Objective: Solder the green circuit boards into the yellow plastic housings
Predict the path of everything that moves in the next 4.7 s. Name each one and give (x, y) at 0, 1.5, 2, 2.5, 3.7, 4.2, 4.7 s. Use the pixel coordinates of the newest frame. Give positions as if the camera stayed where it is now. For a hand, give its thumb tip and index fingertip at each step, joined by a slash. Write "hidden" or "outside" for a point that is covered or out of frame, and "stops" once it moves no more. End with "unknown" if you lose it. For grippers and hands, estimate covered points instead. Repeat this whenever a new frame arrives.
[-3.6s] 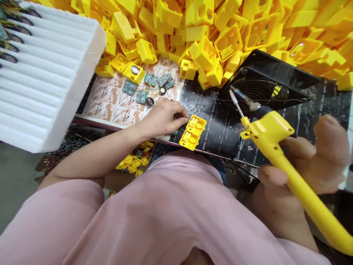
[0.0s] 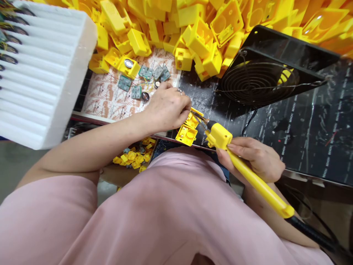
yellow soldering gun: (226, 146) (253, 143) (300, 142) (238, 119) (216, 110) (219, 116) (227, 117)
yellow plastic housing: (186, 135) (140, 150) hidden hidden hidden hidden hidden
yellow plastic housing: (194, 119) (120, 137) hidden hidden hidden hidden hidden
yellow plastic housing: hidden hidden (210, 64) (189, 134) (192, 126) (194, 127) (199, 126)
green circuit board: hidden hidden hidden hidden (149, 114) (154, 88) (160, 50)
left hand: (186, 109)/(184, 112) (116, 153)/(133, 148) (197, 41)/(216, 43) (173, 133)/(193, 136) (146, 111)/(145, 108) unknown
right hand: (217, 144)/(225, 151) (236, 140)/(263, 134) (256, 145)/(345, 134) (216, 135)/(210, 132) (191, 135)/(193, 123) (195, 135)/(197, 122) (198, 135)/(203, 120)

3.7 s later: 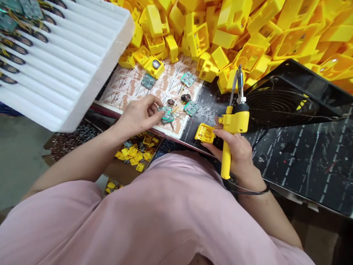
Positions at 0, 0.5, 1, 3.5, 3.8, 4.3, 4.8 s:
yellow soldering gun: (234, 124) (236, 129) (245, 131) (247, 168) (236, 166) (232, 167) (257, 165)
yellow plastic housing: (205, 133) (207, 135) (213, 135) (199, 130) stops
green circuit board: (167, 115) (178, 92) (194, 61) hidden hidden hidden hidden
right hand: (204, 142)/(211, 132) (207, 142)/(216, 131) (211, 143)/(223, 131) (240, 166)/(255, 153) (225, 166)/(237, 173) (224, 166)/(232, 174) (245, 164)/(256, 159)

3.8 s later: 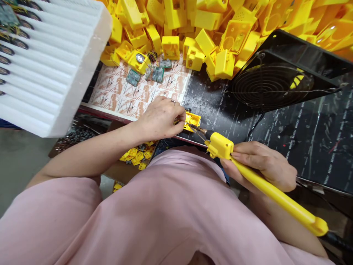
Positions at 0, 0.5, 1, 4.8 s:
yellow soldering gun: (229, 155) (225, 155) (251, 150) hidden
left hand: (180, 120)/(179, 123) (181, 120)/(179, 123) (180, 120)/(177, 122) (190, 125)/(204, 117)
right hand: (219, 156)/(230, 161) (217, 156)/(225, 163) (239, 151)/(248, 144) unknown

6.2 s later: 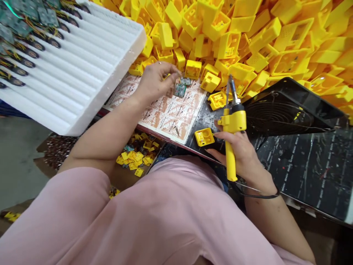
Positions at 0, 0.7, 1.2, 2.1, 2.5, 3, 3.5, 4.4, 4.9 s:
yellow soldering gun: (233, 125) (234, 129) (298, 177) (253, 170) (251, 167) (256, 168) (254, 169) (241, 178) (276, 166)
left hand: (187, 68)/(182, 75) (192, 132)/(190, 135) (196, 130)/(193, 133) (196, 130)/(192, 132) (196, 129)/(192, 132) (198, 131)/(195, 125) (192, 137)/(190, 141) (192, 138)/(189, 141) (197, 137)/(192, 138)
right hand: (207, 146)/(211, 134) (203, 149)/(213, 135) (270, 192)/(289, 169) (240, 169)/(247, 176) (239, 167)/(251, 167) (244, 167)/(268, 157) (245, 171)/(263, 162) (237, 187)/(243, 191) (267, 172)/(290, 157)

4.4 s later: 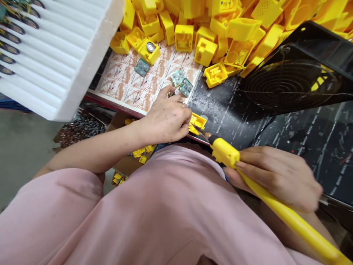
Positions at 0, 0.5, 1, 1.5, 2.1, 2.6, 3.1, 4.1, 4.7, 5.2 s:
yellow soldering gun: (234, 162) (278, 148) (284, 141) (227, 92) (256, 104) (255, 137) (239, 137) (255, 137) (238, 112) (226, 96)
yellow plastic housing: (216, 74) (216, 74) (209, 106) (206, 108) (204, 110) stops
left hand: (185, 121)/(183, 126) (189, 119)/(186, 121) (215, 99)/(205, 84) (183, 78)/(184, 76) (193, 102)/(195, 105) (195, 101)/(197, 104) (196, 102)/(194, 104) (169, 74)/(167, 81) (194, 97)/(198, 97) (192, 104)/(194, 108)
right hand: (229, 172)/(235, 175) (267, 155)/(298, 136) (243, 148)/(245, 142) (204, 116)/(206, 105) (222, 127)/(232, 103) (250, 140)/(276, 121) (228, 137)/(241, 143) (244, 141)/(280, 124) unknown

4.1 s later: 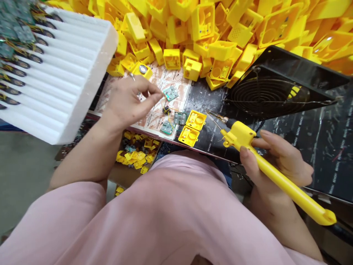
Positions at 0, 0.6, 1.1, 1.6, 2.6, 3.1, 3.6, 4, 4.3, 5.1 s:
yellow soldering gun: (245, 144) (227, 122) (215, 107) (248, 150) hidden hidden (258, 122) (210, 87) (194, 83) (199, 93)
yellow plastic housing: (192, 70) (192, 70) (192, 70) (192, 70) (192, 70) (194, 69) (192, 101) (193, 101) (192, 105) (193, 110)
green circuit board: (170, 93) (170, 93) (170, 93) (170, 93) (170, 93) (170, 93) (172, 94) (166, 99) (162, 103) (152, 112)
left hand: (160, 93)/(160, 98) (186, 110)/(191, 109) (185, 116)/(188, 119) (186, 119)/(185, 121) (185, 119)/(184, 120) (190, 74)/(198, 65) (163, 91)/(172, 95) (163, 98)/(165, 103) (155, 105)/(158, 105) (157, 118)/(156, 108)

